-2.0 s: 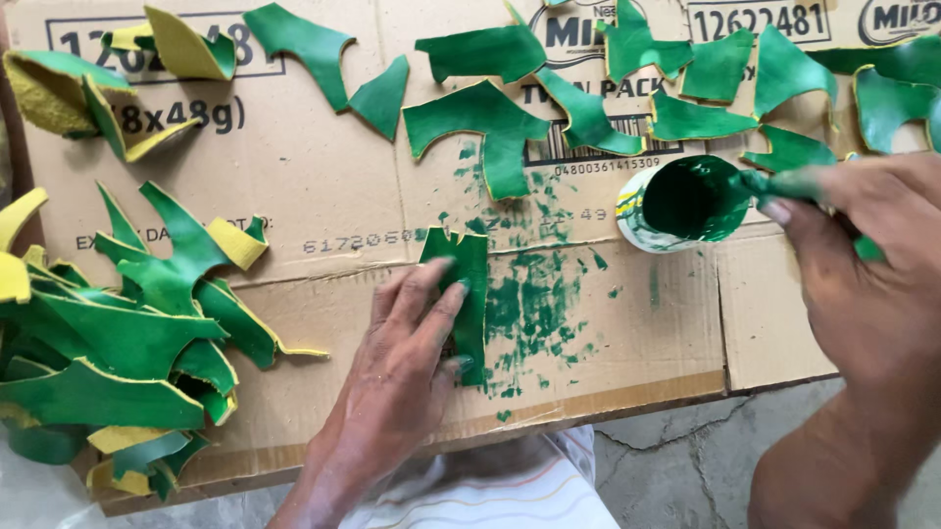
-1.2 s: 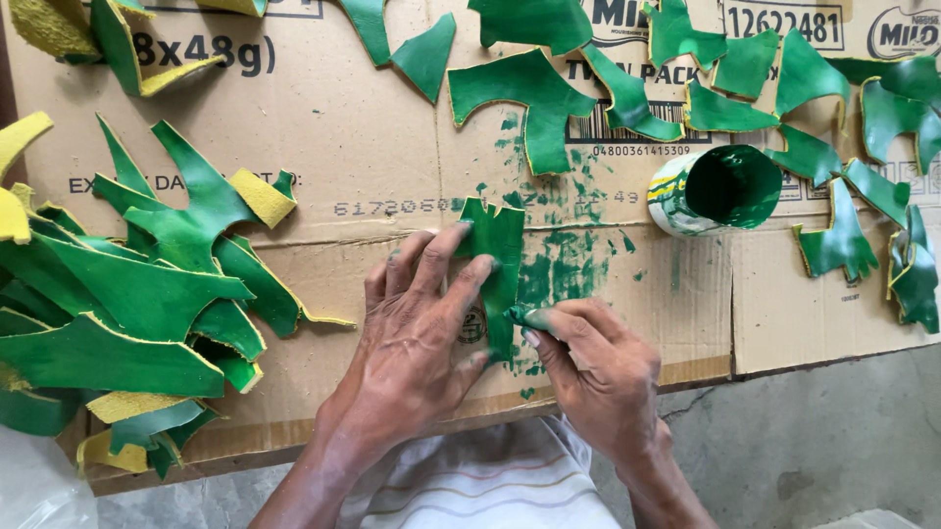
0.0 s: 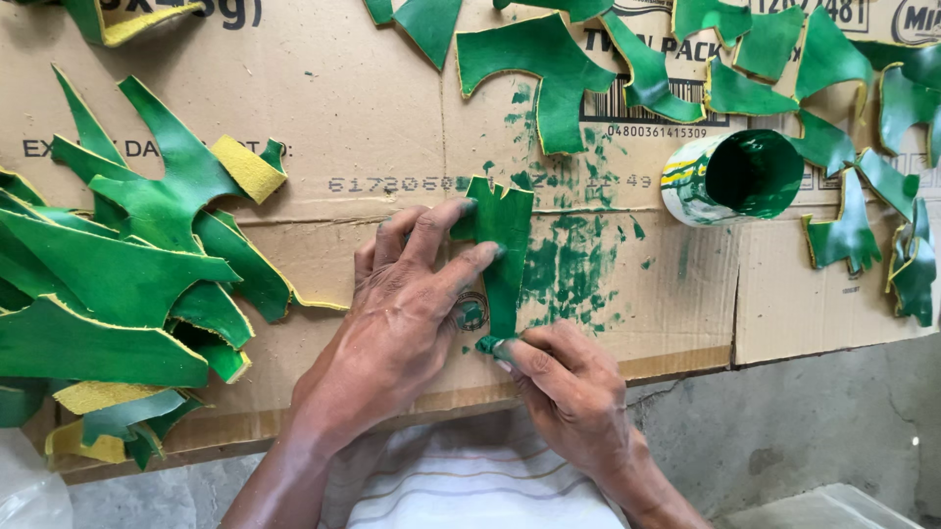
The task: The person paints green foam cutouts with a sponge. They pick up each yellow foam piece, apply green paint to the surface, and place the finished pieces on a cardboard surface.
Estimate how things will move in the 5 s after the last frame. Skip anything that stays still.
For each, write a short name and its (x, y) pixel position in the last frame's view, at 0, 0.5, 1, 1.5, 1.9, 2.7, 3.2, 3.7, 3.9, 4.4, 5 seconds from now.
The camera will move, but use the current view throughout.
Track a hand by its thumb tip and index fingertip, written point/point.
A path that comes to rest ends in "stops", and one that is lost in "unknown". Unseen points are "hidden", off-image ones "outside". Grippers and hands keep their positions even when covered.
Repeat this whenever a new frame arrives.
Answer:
small paint-soaked green sponge: (491, 347) (496, 350) (506, 290) (517, 185) (546, 203) (473, 183) (460, 213) outside (756, 124) (668, 280) (684, 330)
tapered green foam cutout with notched end: (501, 242) (509, 240) (508, 243) (503, 243) (503, 238) (489, 240) (491, 240) (491, 269) (482, 265) (495, 297) (520, 301)
left hand: (450, 316)/(493, 252) (479, 344)/(498, 243) (480, 347)/(491, 235) (478, 351)/(454, 215) (478, 350)/(447, 210) (475, 347)/(433, 208) (474, 343)/(424, 215) (473, 343)/(428, 213) (467, 347)/(422, 206) (407, 312)/(537, 225) (501, 277)/(527, 199)
right hand: (510, 364)/(508, 341) (532, 379)/(515, 359) (528, 301)/(526, 281) (529, 193)/(531, 175) (553, 212)/(557, 194) (495, 195)/(493, 173) (485, 230)/(471, 207) (726, 30)/(746, 35) (781, 146)/(802, 136) (689, 291)/(717, 274) (699, 333)/(724, 317)

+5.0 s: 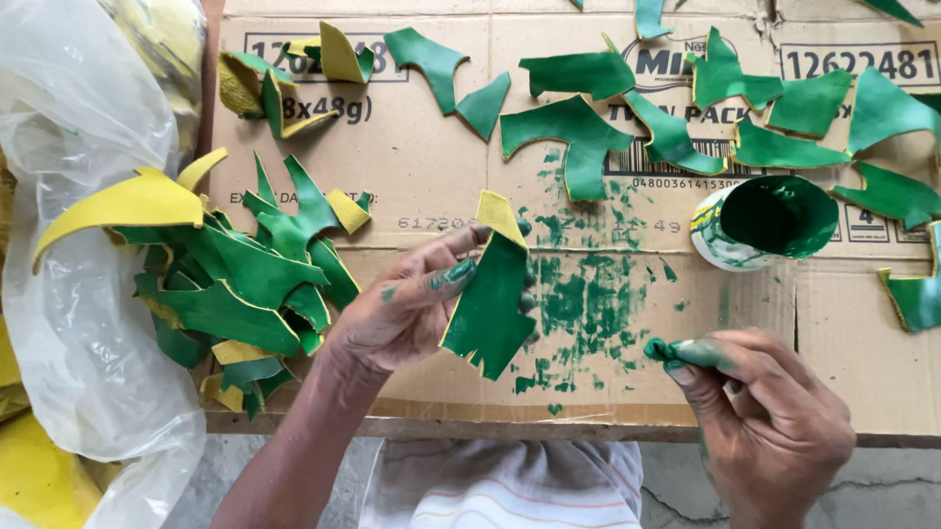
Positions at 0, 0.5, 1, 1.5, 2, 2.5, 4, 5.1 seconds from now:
small paint-soaked green sponge: (660, 350) (641, 344) (622, 344) (553, 339) (515, 254) (442, 36) outside (443, 160)
tapered green foam cutout with notched end: (490, 301) (481, 320) (440, 301) (447, 287) (463, 195) outside (325, 10) outside
left hand: (460, 273)/(506, 232) (478, 275)/(496, 269) (415, 347)/(419, 230) (422, 342)/(400, 237) (429, 249)/(388, 121) (257, 6)/outside (290, 16)/outside (356, 107)/(336, 49)
right hand: (677, 354)/(698, 338) (658, 351)/(678, 333) (640, 350)/(660, 331) (570, 347)/(581, 327) (531, 260)/(545, 232) (460, 38)/outside outside (458, 161)/(469, 133)

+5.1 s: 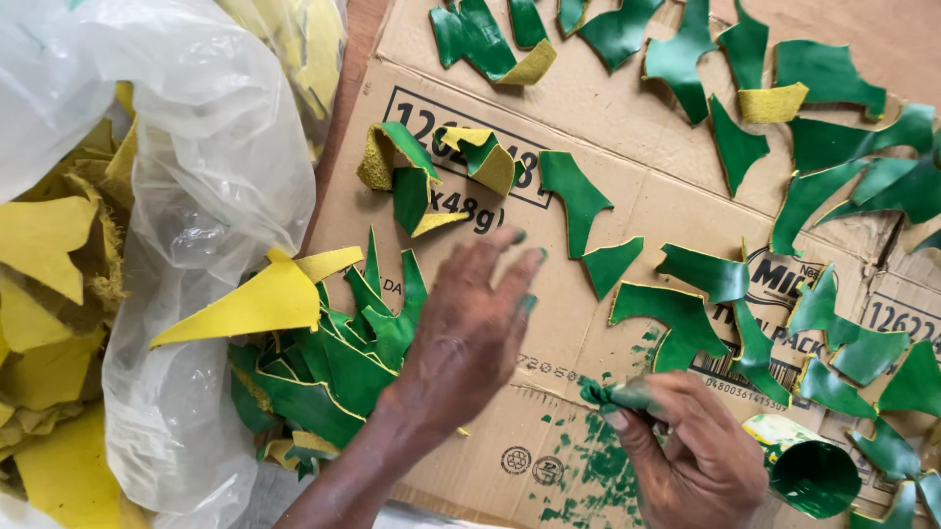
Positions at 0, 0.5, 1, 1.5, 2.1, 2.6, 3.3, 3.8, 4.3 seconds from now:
small paint-soaked green sponge: (594, 392) (576, 465) (569, 485) (592, 512) outside outside outside outside outside
branching green foam cutout with folded yellow tab: (400, 326) (400, 326) (444, 342) (449, 363) (522, 418) (577, 451) (570, 432) (565, 447) (588, 449)
left hand: (528, 304)/(535, 249) (388, 385)/(390, 345) (432, 385)/(424, 322) (451, 409)/(442, 378) (501, 447)/(514, 447) (578, 486)/(591, 460) (560, 447)/(585, 416) (544, 468)/(569, 451) (559, 434)/(587, 445)
right hand: (609, 403)/(632, 388) (594, 475)/(612, 466) (578, 498)/(597, 486) (604, 525)/(626, 519) outside outside outside outside outside

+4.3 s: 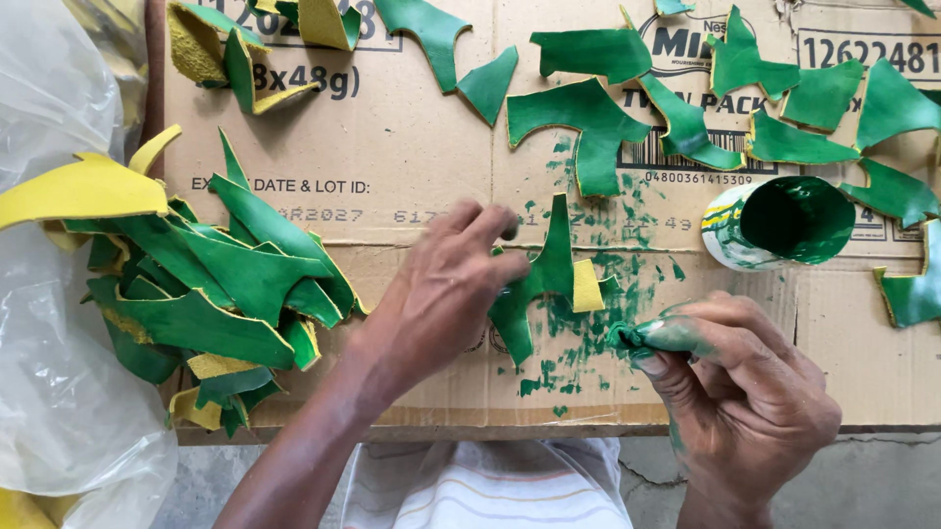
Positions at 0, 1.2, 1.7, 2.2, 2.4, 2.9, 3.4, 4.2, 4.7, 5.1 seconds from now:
small paint-soaked green sponge: (623, 338) (565, 283) (593, 291) (577, 290) (578, 290) (603, 289) (805, 215) (791, 218) (854, 223) (576, 289)
left hand: (481, 265)/(516, 263) (505, 364)/(525, 293) (511, 371)/(558, 308) (492, 362)/(549, 308) (503, 365)/(547, 302) (534, 368)/(578, 307) (498, 373)/(573, 333) (501, 360)/(574, 329) (502, 364)/(580, 323) (501, 364)/(571, 319)
right hand: (640, 339)/(679, 315) (576, 294)/(580, 277) (605, 303)/(607, 280) (590, 303)/(594, 280) (589, 305)/(593, 282) (614, 303)/(618, 279) (833, 227)/(855, 199) (808, 228)/(817, 206) (865, 247)/(893, 235) (594, 298)/(596, 276)

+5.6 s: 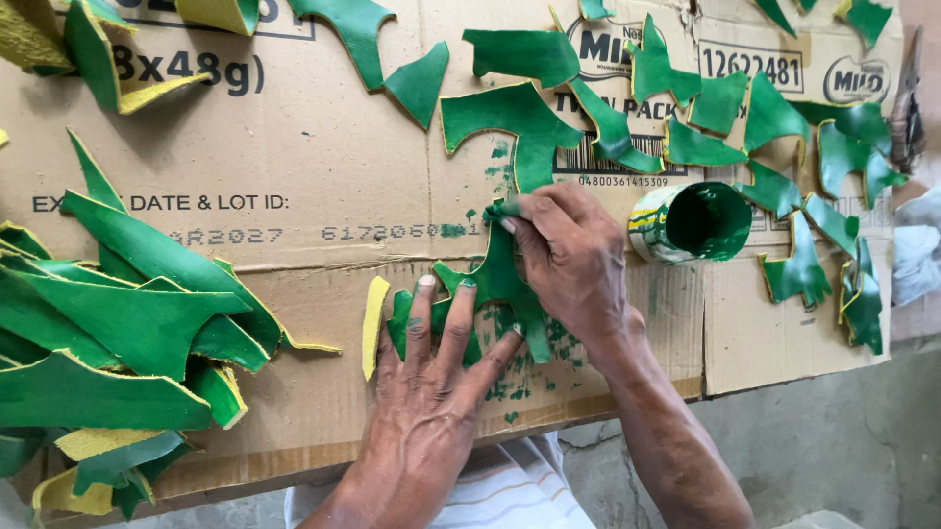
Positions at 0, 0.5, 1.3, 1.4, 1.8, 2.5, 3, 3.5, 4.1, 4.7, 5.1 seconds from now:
small paint-soaked green sponge: (497, 213) (524, 197) (527, 302) (531, 306) (537, 352) (564, 392) (484, 298) (463, 324) (456, 334) (497, 401) (549, 354)
branching green foam cutout with folded yellow tab: (485, 282) (483, 286) (483, 286) (485, 289) (491, 288) (488, 293) (472, 309) (466, 308) (464, 321) (467, 325) (489, 287)
left hand: (464, 390)/(518, 331) (464, 390)/(516, 335) (457, 393)/(513, 339) (459, 388)/(512, 331) (460, 385)/(486, 310) (475, 387)/(470, 316) (477, 394)/(447, 324) (451, 402)/(436, 340) (399, 414)/(414, 349) (389, 418)/(417, 351) (432, 419)/(450, 337)
right hand: (508, 217)/(516, 203) (534, 202)/(539, 183) (558, 305)/(536, 292) (562, 311)/(543, 297) (561, 363)/(551, 345) (580, 407)/(595, 383) (504, 317)/(504, 296) (486, 336)/(477, 317) (505, 348)/(466, 329) (542, 416)/(512, 398) (577, 369)/(581, 350)

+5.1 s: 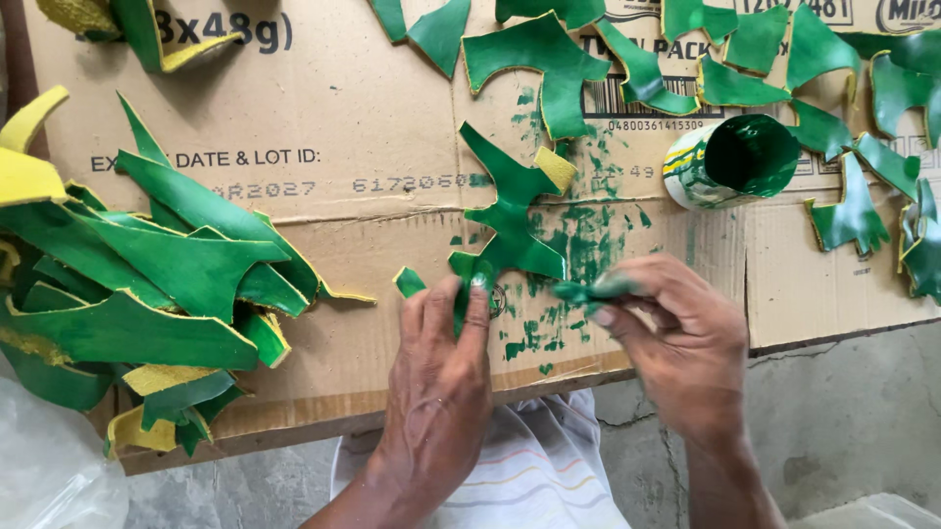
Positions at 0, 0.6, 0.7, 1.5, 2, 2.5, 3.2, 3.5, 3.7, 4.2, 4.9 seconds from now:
small paint-soaked green sponge: (570, 292) (518, 255) (514, 241) (490, 217) (481, 268) (489, 371) (485, 325) (483, 298) (480, 313) (448, 353) (520, 393)
branching green foam cutout with folded yellow tab: (510, 232) (499, 231) (498, 230) (499, 235) (508, 235) (500, 248) (503, 263) (512, 257) (510, 262) (488, 282) (471, 288)
left hand: (459, 361)/(474, 280) (460, 345)/(476, 275) (459, 344)/(474, 271) (465, 347)/(477, 283) (451, 360)/(461, 305) (440, 364)/(443, 321) (458, 388)/(480, 340) (436, 404)/(459, 356) (428, 398)/(451, 347) (420, 383)/(420, 304) (395, 391)/(428, 315)
right hand: (599, 306)/(602, 286) (560, 262)/(529, 233) (551, 261)/(517, 236) (510, 228)/(502, 207) (507, 292)/(489, 263) (522, 387)/(509, 365) (515, 339)/(509, 313) (506, 313)/(492, 291) (519, 334)/(494, 308) (488, 382)/(460, 353) (559, 393)/(537, 383)

